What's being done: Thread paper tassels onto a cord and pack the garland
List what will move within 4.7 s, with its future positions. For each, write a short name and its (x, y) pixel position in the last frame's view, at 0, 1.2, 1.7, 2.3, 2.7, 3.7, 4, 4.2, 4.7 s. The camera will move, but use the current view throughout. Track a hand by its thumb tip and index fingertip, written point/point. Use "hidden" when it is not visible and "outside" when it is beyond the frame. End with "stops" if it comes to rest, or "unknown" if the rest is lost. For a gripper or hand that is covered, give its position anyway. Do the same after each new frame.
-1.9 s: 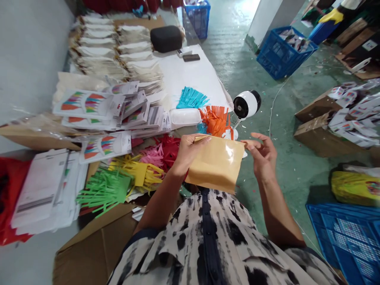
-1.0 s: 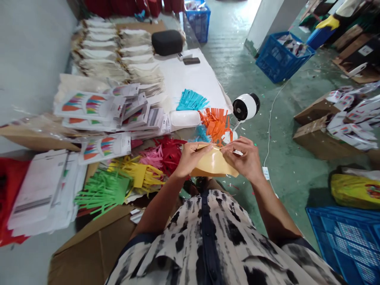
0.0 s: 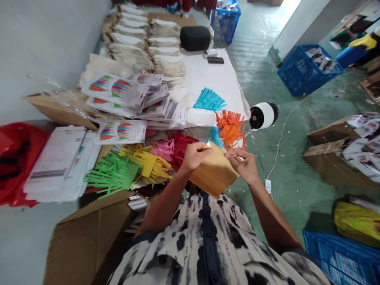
tan glossy backing sheet: (214, 170) (161, 132) stops
orange fringed paper tassel: hidden hidden hidden (231, 126) (232, 130) (255, 100) (258, 118) (262, 125) (264, 130)
right hand: (226, 155)/(226, 156) (174, 120)/(167, 116) (221, 141)/(217, 138) (236, 134)/(238, 135) (240, 131)/(239, 132) (268, 96)/(263, 99) (270, 116)/(265, 118) (275, 121)/(270, 124) (275, 125)/(269, 126)

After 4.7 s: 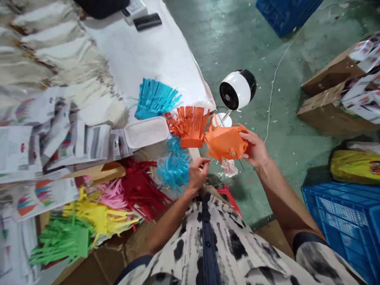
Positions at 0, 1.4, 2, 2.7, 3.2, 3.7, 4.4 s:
orange fringed paper tassel: (226, 142) (202, 142) (203, 152) (202, 162) (202, 162) (200, 159) (200, 159)
left hand: (210, 164)/(214, 162) (197, 136)/(195, 128) (198, 160)/(194, 146) (178, 163)/(173, 158) (198, 168)/(199, 167) (193, 161)/(191, 163) (193, 159)/(192, 156)
right hand: (239, 134)/(234, 131) (214, 146)/(207, 143) (213, 158)/(209, 158) (213, 164)/(209, 164) (210, 168)/(207, 165) (208, 157)/(212, 164) (207, 154)/(212, 161)

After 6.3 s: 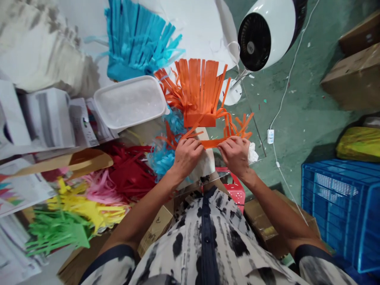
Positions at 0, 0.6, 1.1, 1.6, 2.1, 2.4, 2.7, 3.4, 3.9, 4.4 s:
left hand: (204, 149)/(203, 150) (198, 143)/(195, 146) (205, 145)/(208, 147) (199, 152)/(206, 150) (207, 148)/(208, 149) (201, 145)/(201, 146) (202, 143)/(198, 144) (203, 142)/(204, 142) (205, 145)/(205, 146) (206, 145)/(207, 143)
right hand: (218, 147)/(218, 147) (217, 141)/(221, 145) (216, 151)/(209, 147) (216, 150)/(212, 146) (216, 147)/(212, 145) (222, 145)/(220, 144) (218, 143)/(218, 145) (214, 147)/(209, 143) (215, 146)/(212, 144) (216, 141)/(215, 142)

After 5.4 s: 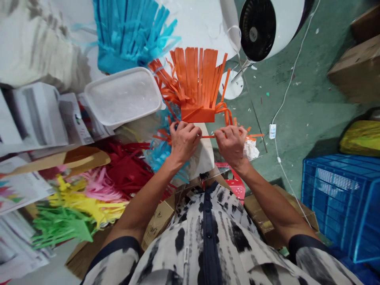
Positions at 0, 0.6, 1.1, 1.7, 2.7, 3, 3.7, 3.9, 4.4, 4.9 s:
orange fringed paper tassel: (208, 137) (211, 135) (213, 154) (208, 214) (31, 233) (44, 200) (1, 185) outside outside (46, 217)
thin adhesive strip: hidden hidden hidden hidden hidden (121, 106) (69, 129) (63, 143) (87, 159) (119, 159)
left hand: (201, 134)/(201, 136) (209, 137)/(207, 144) (220, 147)/(217, 151) (214, 163)/(206, 158) (106, 173)/(115, 171) (89, 161)/(98, 153) (68, 151)/(82, 148) (68, 156)/(82, 151) (83, 167)/(98, 163) (116, 172)/(114, 165)
right hand: (217, 135)/(214, 135) (213, 136)/(211, 139) (229, 142)/(218, 140) (208, 149)/(200, 145) (106, 161)/(116, 168) (120, 109)/(125, 111) (67, 129)/(78, 126) (60, 144)/(71, 143) (81, 158)/(95, 157) (116, 156)/(131, 154)

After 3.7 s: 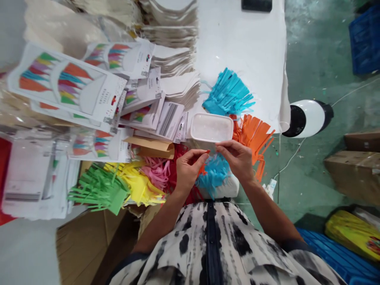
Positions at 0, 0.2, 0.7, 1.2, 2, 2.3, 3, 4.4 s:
orange fringed paper tassel: (202, 163) (206, 166) (216, 174) (229, 180) (258, 197) (263, 196) (276, 165) (281, 170)
orange fringed paper tassel: hidden hidden hidden hidden hidden hidden (250, 142) (269, 145)
thin adhesive strip: (214, 145) (219, 153) (226, 165) (241, 172) hidden hidden hidden hidden
left hand: (209, 155)/(207, 153) (216, 159)/(215, 157) (228, 169)/(225, 168) (242, 179)/(234, 173) (263, 201)/(257, 205) (269, 198)/(264, 200) (242, 159)/(246, 157) (269, 150)/(264, 150)
right hand: (218, 146)/(216, 145) (222, 155)/(220, 154) (230, 165)/(227, 165) (244, 171)/(241, 171) (271, 192)/(267, 195) (277, 193)/(270, 192) (259, 179)/(258, 171) (274, 152)/(271, 154)

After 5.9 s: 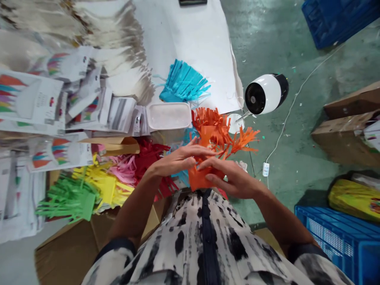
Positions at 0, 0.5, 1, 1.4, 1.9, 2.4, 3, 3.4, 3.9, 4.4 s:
orange fringed paper tassel: (204, 165) (204, 173) (207, 174) (207, 176) (209, 172) (210, 171) (211, 171) (213, 170) (214, 170) (207, 168)
left hand: (201, 164)/(218, 157) (191, 178)/(189, 164) (209, 184)/(211, 168) (207, 184)/(211, 170) (202, 176)/(202, 174) (203, 166)/(198, 169) (207, 178)/(214, 171) (209, 182)/(216, 176) (208, 181)/(216, 175) (196, 171)/(197, 169)
right hand: (207, 177)/(199, 172) (215, 174)/(209, 158) (218, 171)/(215, 160) (213, 187)/(211, 174) (218, 179)/(215, 175) (220, 170)/(221, 174) (219, 169)/(220, 173) (224, 182)/(221, 173) (230, 182)/(226, 174) (219, 177)/(216, 175)

